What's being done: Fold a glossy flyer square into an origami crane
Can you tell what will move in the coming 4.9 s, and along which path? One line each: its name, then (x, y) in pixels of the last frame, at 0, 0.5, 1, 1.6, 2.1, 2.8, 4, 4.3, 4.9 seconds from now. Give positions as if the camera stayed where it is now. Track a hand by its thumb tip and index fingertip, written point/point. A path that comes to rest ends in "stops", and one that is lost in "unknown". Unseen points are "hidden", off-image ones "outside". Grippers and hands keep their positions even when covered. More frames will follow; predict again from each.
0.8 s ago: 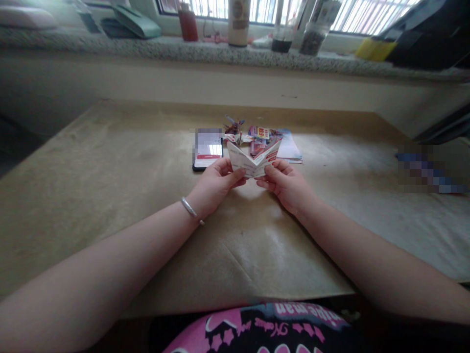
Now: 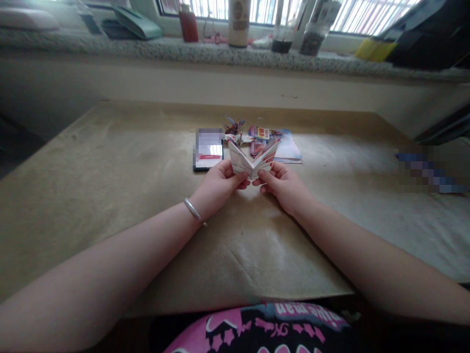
left hand: (256, 174)/(249, 169) (252, 181)/(249, 170) (252, 182)/(249, 170) (254, 181)/(248, 170) (254, 173)/(247, 176) (250, 175)/(248, 177) (252, 181)/(249, 182) (248, 181)/(248, 183) (247, 167)/(244, 174)
right hand: (256, 172)/(257, 170) (247, 179)/(253, 174) (247, 183)/(252, 172) (250, 179)/(257, 171) (255, 176)/(259, 178) (251, 177)/(256, 179) (247, 179)/(255, 181) (251, 181)/(252, 182) (248, 187)/(244, 184)

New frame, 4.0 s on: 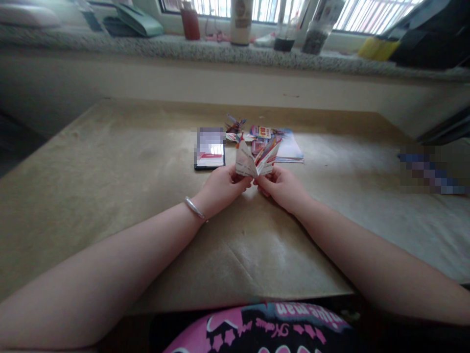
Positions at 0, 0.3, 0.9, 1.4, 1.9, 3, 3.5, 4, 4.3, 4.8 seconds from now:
folded glossy flyer paper: (256, 163) (255, 165) (256, 167) (254, 170) (254, 174) (256, 178) (256, 179) (258, 184) (253, 183) (255, 176)
left hand: (253, 180)/(251, 180) (250, 179)/(250, 182) (248, 165)/(245, 173) (252, 167)/(246, 166) (256, 172)/(252, 169) (261, 174)/(250, 172) (260, 175)/(253, 177) (260, 182)/(255, 172) (257, 177)/(254, 164) (255, 182)/(254, 159)
right hand: (249, 178)/(257, 180) (253, 180)/(254, 181) (250, 186)/(246, 183) (251, 177)/(251, 174) (258, 171)/(263, 174) (260, 174)/(261, 172) (259, 176)/(262, 178) (261, 170)/(262, 173) (252, 178)/(257, 166) (255, 176)/(262, 168)

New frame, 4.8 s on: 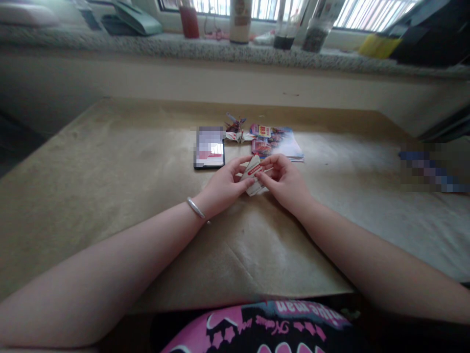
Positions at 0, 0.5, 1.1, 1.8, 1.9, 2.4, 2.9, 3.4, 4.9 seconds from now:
left hand: (255, 181)/(254, 159) (249, 175)/(252, 153) (247, 177)/(250, 157) (248, 185)/(252, 183) (247, 185)/(252, 183) (245, 186)/(248, 186) (244, 187)/(245, 190) (247, 185)/(255, 183) (243, 187)/(239, 188)
right hand: (256, 175)/(262, 167) (254, 176)/(259, 176) (254, 174)/(259, 177) (250, 188)/(253, 178) (250, 190)/(253, 178) (251, 192)/(253, 179) (258, 179)/(253, 173) (256, 179)/(248, 171) (258, 182)/(257, 180)

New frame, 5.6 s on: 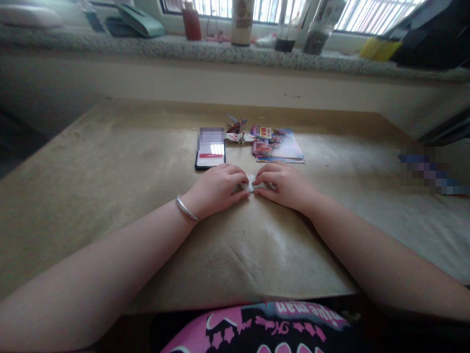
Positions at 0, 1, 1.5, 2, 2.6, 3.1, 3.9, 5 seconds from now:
left hand: (247, 193)/(247, 185) (240, 182)/(238, 185) (239, 183)/(239, 184) (239, 183)/(240, 184) (239, 184)/(239, 185) (238, 183)/(236, 187) (238, 183)/(236, 188) (233, 182)/(232, 187)
right hand: (256, 191)/(254, 188) (261, 184)/(261, 187) (261, 184)/(263, 187) (257, 185)/(255, 179) (261, 186)/(259, 186) (263, 184)/(263, 185) stops

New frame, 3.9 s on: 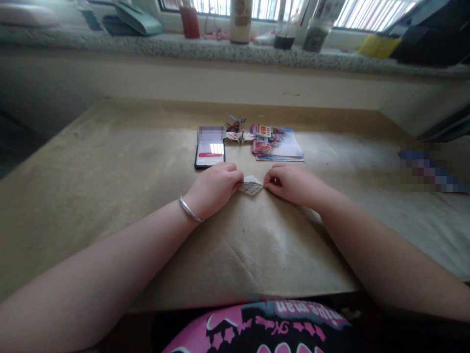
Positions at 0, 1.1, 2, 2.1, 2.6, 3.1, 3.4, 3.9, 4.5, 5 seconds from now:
left hand: (238, 182)/(237, 187) (233, 181)/(232, 186) (244, 181)/(248, 181) (244, 181)/(247, 181) (242, 181)/(242, 182) (242, 187)/(242, 189) (240, 189)/(245, 191) (239, 190)/(245, 192) (237, 191)/(245, 194) (241, 187)/(245, 188)
right hand: (268, 186)/(267, 188) (265, 183)/(265, 186) (262, 176)/(264, 181) (262, 176)/(262, 181) (260, 181)/(260, 182) (260, 183)/(259, 186) (262, 184)/(262, 187) (266, 186)/(264, 189) (268, 182)/(261, 182) (262, 186)/(258, 183)

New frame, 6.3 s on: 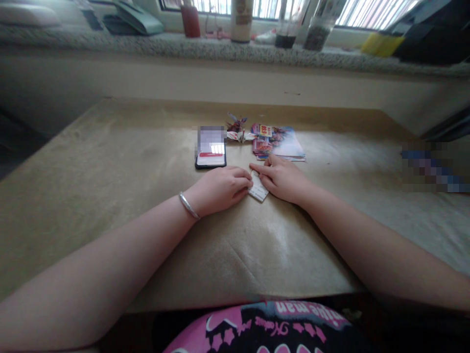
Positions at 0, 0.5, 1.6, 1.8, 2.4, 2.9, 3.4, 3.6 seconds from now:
right hand: (260, 175)/(252, 166) (263, 185)/(258, 176) (265, 185)/(265, 176) (268, 185)/(266, 176) (267, 180)/(259, 167) (266, 179)/(255, 168) (264, 180)/(257, 166) (268, 183)/(259, 168)

